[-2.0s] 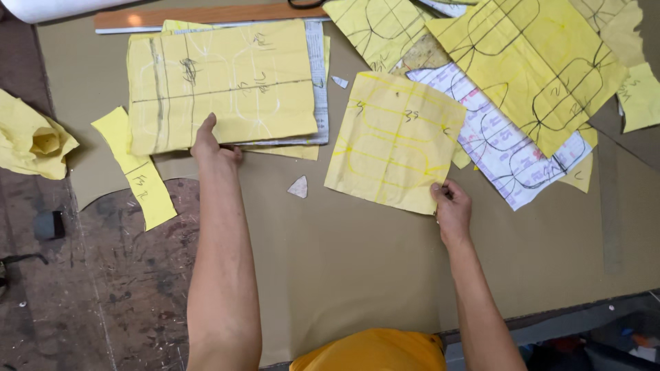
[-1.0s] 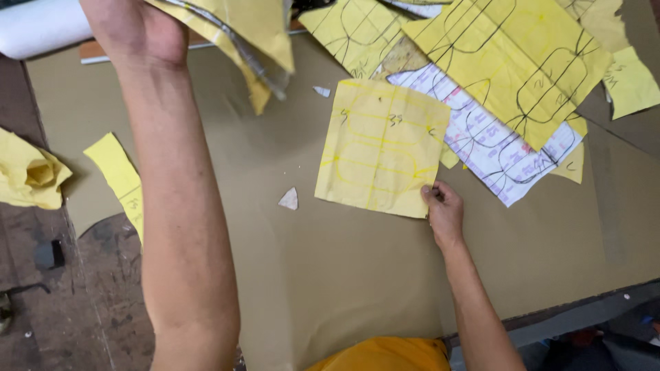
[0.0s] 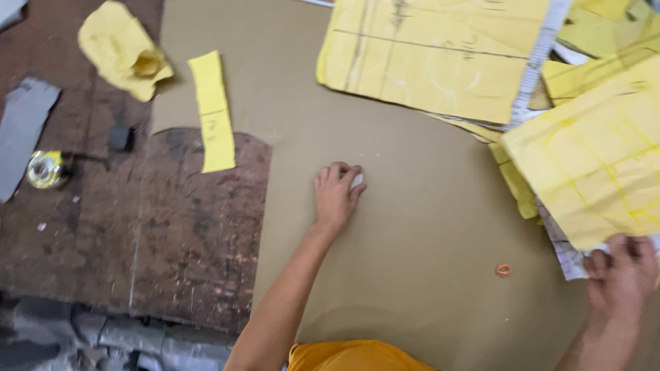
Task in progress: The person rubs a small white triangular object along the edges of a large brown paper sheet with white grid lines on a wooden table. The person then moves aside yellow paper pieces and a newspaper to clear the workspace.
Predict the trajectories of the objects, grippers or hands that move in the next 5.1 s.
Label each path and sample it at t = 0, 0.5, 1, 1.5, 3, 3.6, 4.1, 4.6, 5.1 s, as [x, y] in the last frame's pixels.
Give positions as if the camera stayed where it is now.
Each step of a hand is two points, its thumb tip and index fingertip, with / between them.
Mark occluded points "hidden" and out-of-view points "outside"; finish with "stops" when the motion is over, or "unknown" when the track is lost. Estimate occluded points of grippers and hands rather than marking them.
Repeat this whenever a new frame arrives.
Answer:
square yellow pattern sheet: [593, 160] [485, 169] stops
white triangular chalk: [357, 181] [312, 128] [255, 95] stops
yellow tape measure: [46, 169] [46, 169] [46, 169] [46, 169] [46, 169] [43, 186] [94, 172] [128, 252] [268, 305]
left hand: [362, 186]/[357, 166] [310, 127]/[308, 116] [322, 278]/[321, 250] [292, 329]/[279, 307] [182, 365]/[184, 355] [36, 225]/[4, 193] [65, 189]/[40, 171] [31, 255]/[64, 239] [238, 340]/[225, 294]
right hand: [609, 234]/[610, 231] [401, 278]/[404, 261] [376, 305]/[379, 282] [492, 346]/[499, 326] [349, 310]/[342, 310] [257, 302]/[258, 297] [257, 295]/[259, 291] [262, 296]/[265, 291] [318, 260]/[317, 254]

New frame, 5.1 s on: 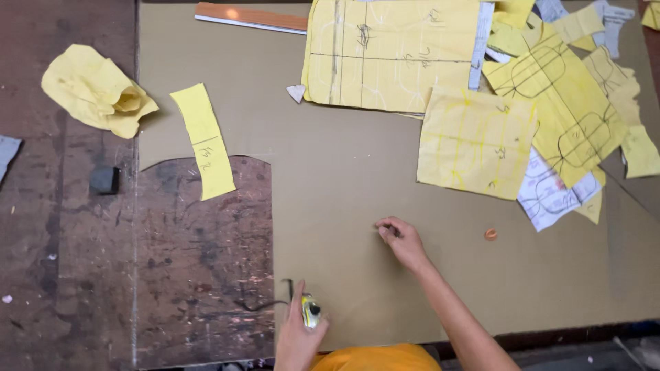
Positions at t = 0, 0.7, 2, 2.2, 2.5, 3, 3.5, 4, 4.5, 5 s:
large yellow pattern sheet with black lines: [390, 57] [390, 57] [390, 57] [390, 57] [390, 57] [389, 44] [412, 128] [376, 216] [367, 195] [375, 212]
yellow tape measure: [310, 311] [357, 281] hidden hidden [351, 286] [358, 285] [360, 289] [355, 350] outside outside
left hand: [327, 318]/[301, 280] [355, 293]/[338, 267] [359, 286]/[348, 264] [360, 284]/[349, 262] [349, 286]/[336, 266] [357, 293]/[339, 267] [356, 293]/[338, 267] [354, 343]/[322, 323] [355, 364]/[309, 359] [354, 369]/[305, 356]
right hand: [379, 231]/[375, 227] [387, 229]/[383, 214] [411, 246]/[403, 221] [400, 236]/[389, 221] [463, 73]/[488, 57] [455, 5]/[461, 11] [449, 203]/[452, 198] [424, 342]/[422, 342] [408, 224]/[418, 189] [400, 216]/[421, 192]

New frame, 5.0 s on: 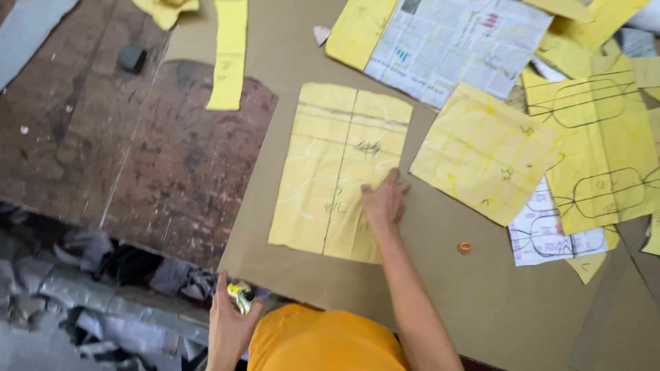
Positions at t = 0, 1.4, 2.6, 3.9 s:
large yellow pattern sheet with black lines: [340, 173] [529, 176] stops
yellow tape measure: [240, 297] [260, 292] [258, 284] [285, 301]
newspaper pattern with yellow end: [438, 43] [446, 44] [373, 131] [320, 169]
left hand: [258, 303]/[220, 272] [277, 291]/[250, 255] [275, 287]/[245, 258] [299, 304]/[279, 274]
right hand: [365, 189]/[395, 174] [501, 89]/[511, 96] [384, 217]/[388, 214] [299, 282]/[302, 271]

